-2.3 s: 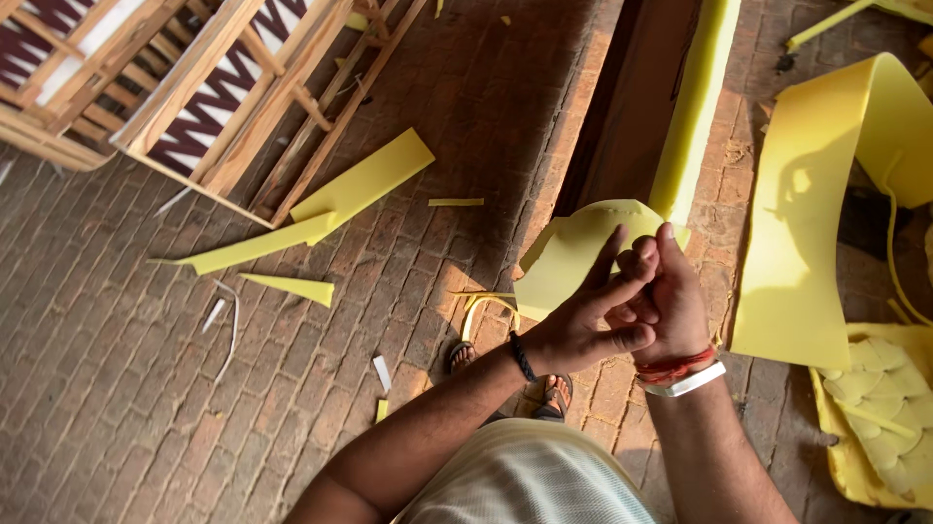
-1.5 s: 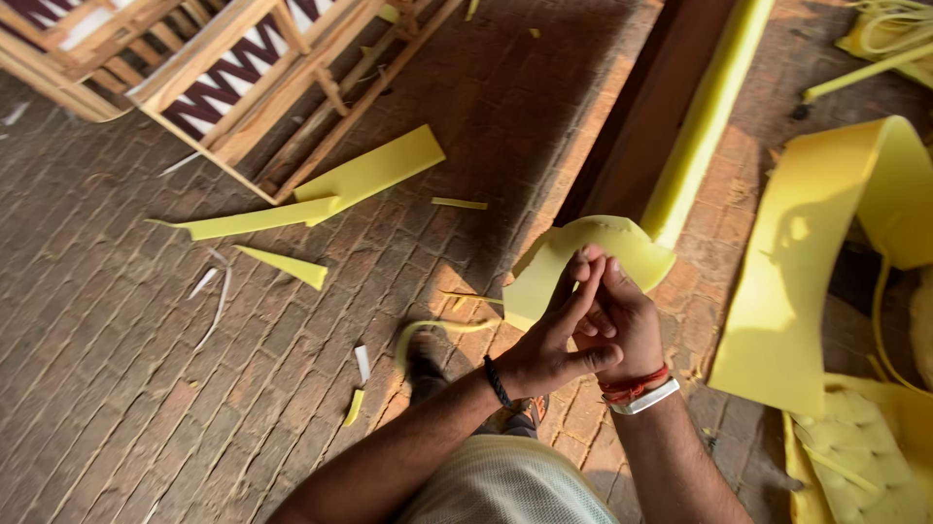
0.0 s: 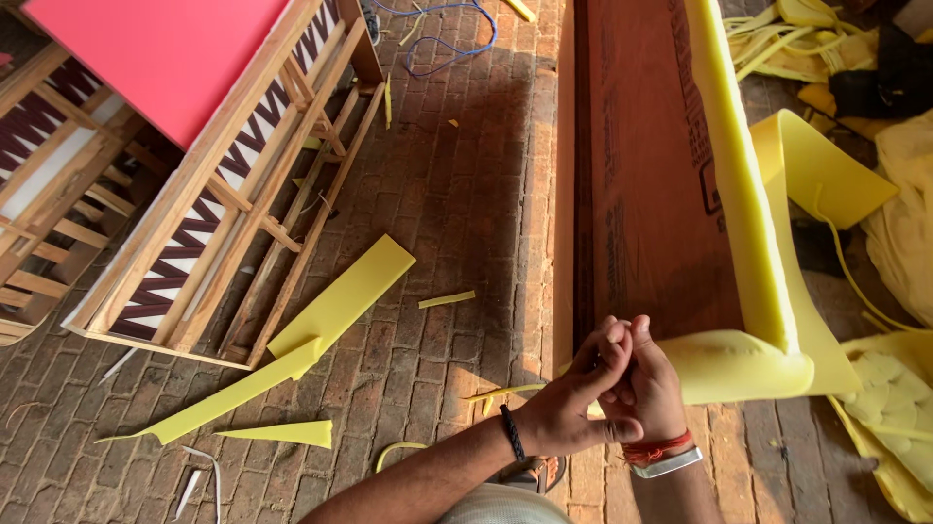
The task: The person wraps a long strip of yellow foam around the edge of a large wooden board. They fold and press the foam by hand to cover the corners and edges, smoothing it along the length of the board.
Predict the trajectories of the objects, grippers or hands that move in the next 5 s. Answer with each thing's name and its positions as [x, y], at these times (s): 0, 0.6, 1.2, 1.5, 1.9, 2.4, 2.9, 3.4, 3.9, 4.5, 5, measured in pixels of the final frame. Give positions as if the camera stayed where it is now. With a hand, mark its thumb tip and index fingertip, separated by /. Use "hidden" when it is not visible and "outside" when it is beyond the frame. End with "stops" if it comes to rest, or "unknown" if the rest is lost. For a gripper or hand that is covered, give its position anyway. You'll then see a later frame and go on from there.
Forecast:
left hand: [629, 434]/[630, 330] [528, 344]/[550, 278] [452, 356]/[523, 308] [448, 425]/[521, 367] [393, 449]/[461, 377] [335, 348]/[402, 297] [307, 256]/[365, 229] [365, 158]/[404, 145] [429, 104]/[453, 110] [429, 11]/[454, 19] outside
right hand: [650, 321]/[616, 345] [573, 236]/[534, 270] [543, 319]/[511, 309] [545, 360]/[500, 353] [472, 371]/[441, 372] [400, 286]/[381, 286] [373, 214]/[351, 221] [398, 133]/[383, 131] [444, 77]/[431, 84] outside/[428, 4] outside

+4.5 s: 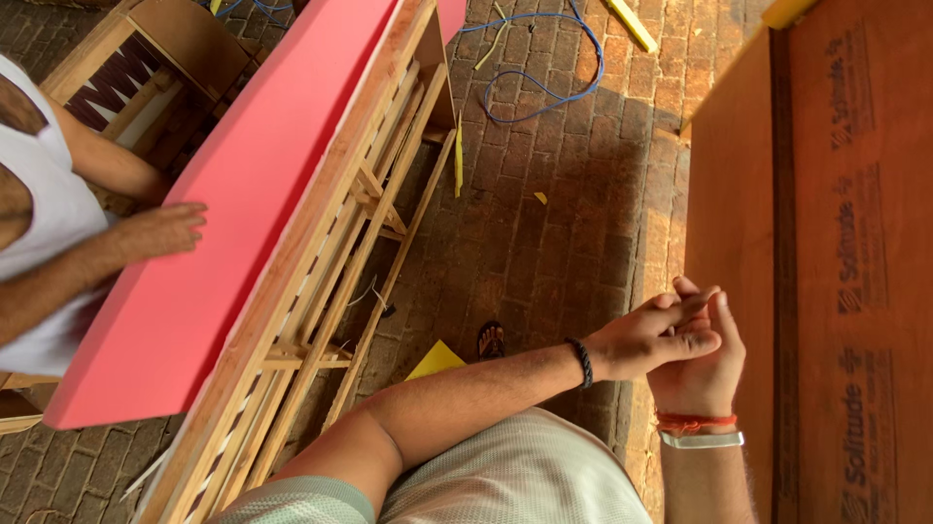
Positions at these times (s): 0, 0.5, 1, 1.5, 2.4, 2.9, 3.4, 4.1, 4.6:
left hand: [710, 342]/[709, 290] [618, 152]/[618, 140] outside/[608, 1] outside [717, 43]/[713, 34] [672, 149]/[671, 136] [687, 314]/[700, 261] outside/[684, 501] outside
right hand: [724, 290]/[682, 284] [622, 117]/[598, 125] outside outside [739, 28]/[702, 44] [675, 131]/[651, 132] [718, 262]/[679, 267] [702, 492]/[662, 508] outside

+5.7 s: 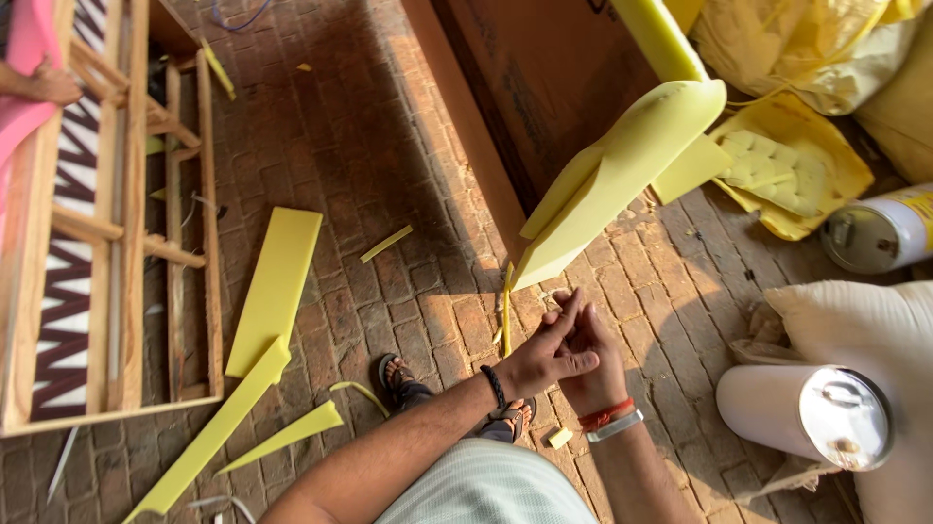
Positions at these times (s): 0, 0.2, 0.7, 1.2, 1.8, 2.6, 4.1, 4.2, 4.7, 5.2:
left hand: [595, 359]/[575, 290] [569, 325]/[545, 263] [511, 274]/[504, 213] [486, 263]/[482, 202] [519, 269]/[518, 213] [537, 295]/[558, 254] [534, 263]/[531, 251] [526, 266]/[521, 253] [499, 294]/[492, 277] [533, 280]/[512, 232]
right hand: [594, 308]/[561, 301] [558, 278]/[529, 273] [515, 205]/[483, 228] [489, 194]/[461, 219] [537, 214]/[507, 231] [574, 258]/[534, 265] [570, 286]/[564, 281] [560, 292]/[553, 287] [521, 312]/[520, 305] [550, 278]/[548, 271]

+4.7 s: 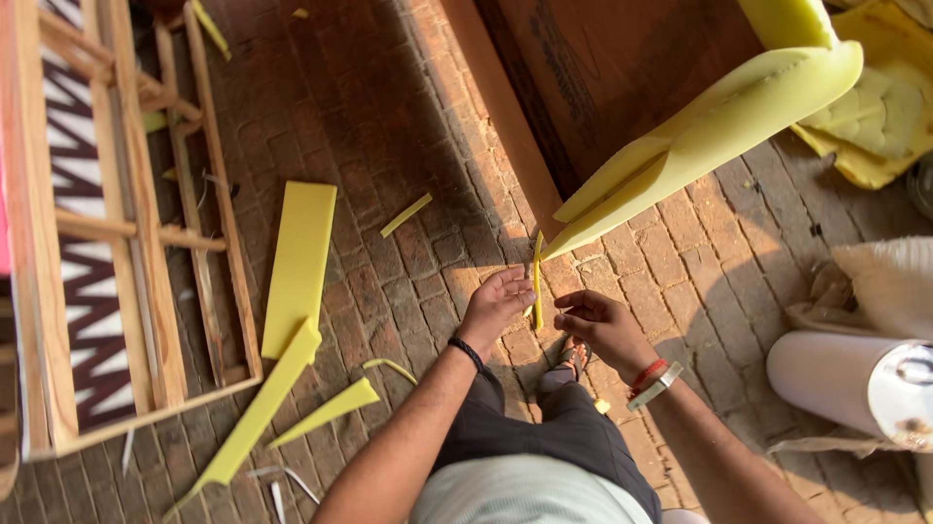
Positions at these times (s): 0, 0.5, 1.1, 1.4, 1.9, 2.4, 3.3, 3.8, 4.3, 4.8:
yellow foam edge strip: [707, 134] [707, 134] [644, 186] [650, 189] [664, 175] [673, 167] [671, 168] [680, 164] [697, 148] [706, 144]
left hand: [533, 295]/[523, 271] [569, 264]/[543, 208] [594, 243]/[575, 209] [592, 237]/[585, 220] [599, 251]/[575, 211] [601, 231]/[584, 208] [596, 244]/[567, 209] [601, 212]/[585, 189] [604, 223]/[578, 193] [608, 205]/[590, 188]
right hand: [560, 319]/[557, 307] [590, 262]/[587, 254] [607, 246]/[592, 240] [607, 262]/[593, 251] [596, 225]/[568, 195] [598, 225]/[593, 215] [609, 238]/[588, 203] [598, 218]/[594, 218] [623, 228]/[602, 198] [619, 222]/[613, 206]

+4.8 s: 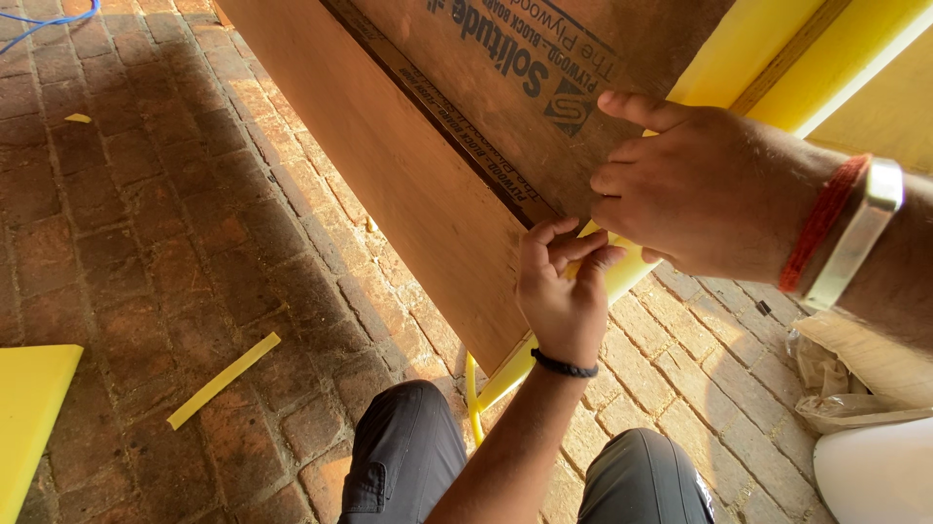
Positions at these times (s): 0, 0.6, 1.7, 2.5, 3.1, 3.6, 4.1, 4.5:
yellow foam edge strip: [780, 73] [802, 41] outside outside [806, 27] [740, 102] [681, 164] [739, 111]
left hand: [612, 241]/[573, 217] [632, 229]/[586, 201] [662, 222]/[613, 190] [681, 189]/[632, 148] [624, 228]/[570, 152] [629, 285]/[604, 182] [574, 262]/[543, 211] [601, 269]/[561, 164]
right hand: [664, 250]/[645, 218] [693, 233]/[658, 198] [709, 214]/[632, 143] [727, 146]/[688, 145] [730, 232]/[730, 177] [599, 277]/[637, 212] [596, 315]/[663, 253] [614, 301]/[683, 236]

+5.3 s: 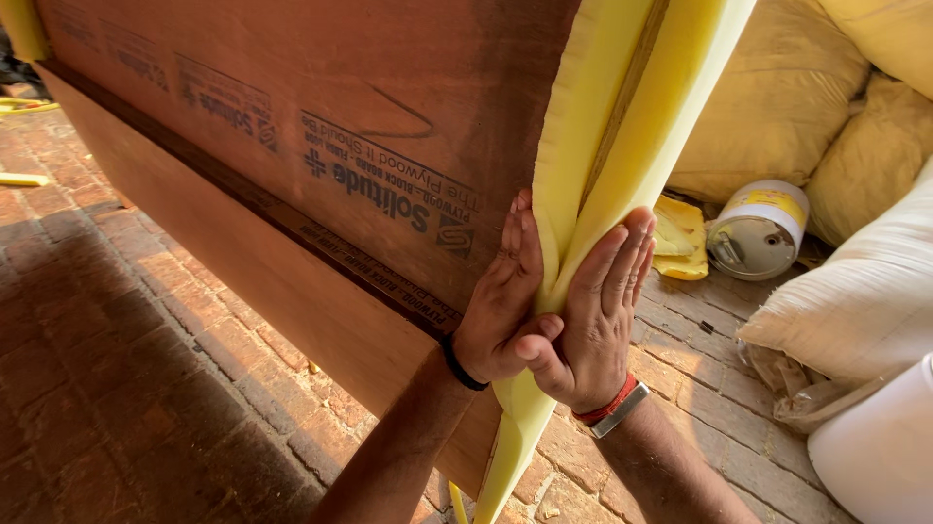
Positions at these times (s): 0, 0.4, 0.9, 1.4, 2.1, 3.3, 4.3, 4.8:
yellow foam edge strip: [590, 196] [607, 186] [588, 219] [597, 204] [599, 187] [610, 169] [627, 100] [632, 94]
left hand: [551, 324]/[526, 204] [570, 322]/[555, 213] [553, 337]/[534, 215] [542, 353]/[530, 228] [541, 282]/[545, 140] [575, 284]/[566, 182] [560, 216]/[578, 79] [595, 212]/[597, 64]
right hand: [526, 347]/[623, 230] [499, 354]/[594, 223] [544, 370]/[620, 251] [502, 382]/[580, 271] [553, 301]/[664, 150] [529, 332]/[603, 206] [549, 244]/[672, 87] [546, 244]/[668, 68]

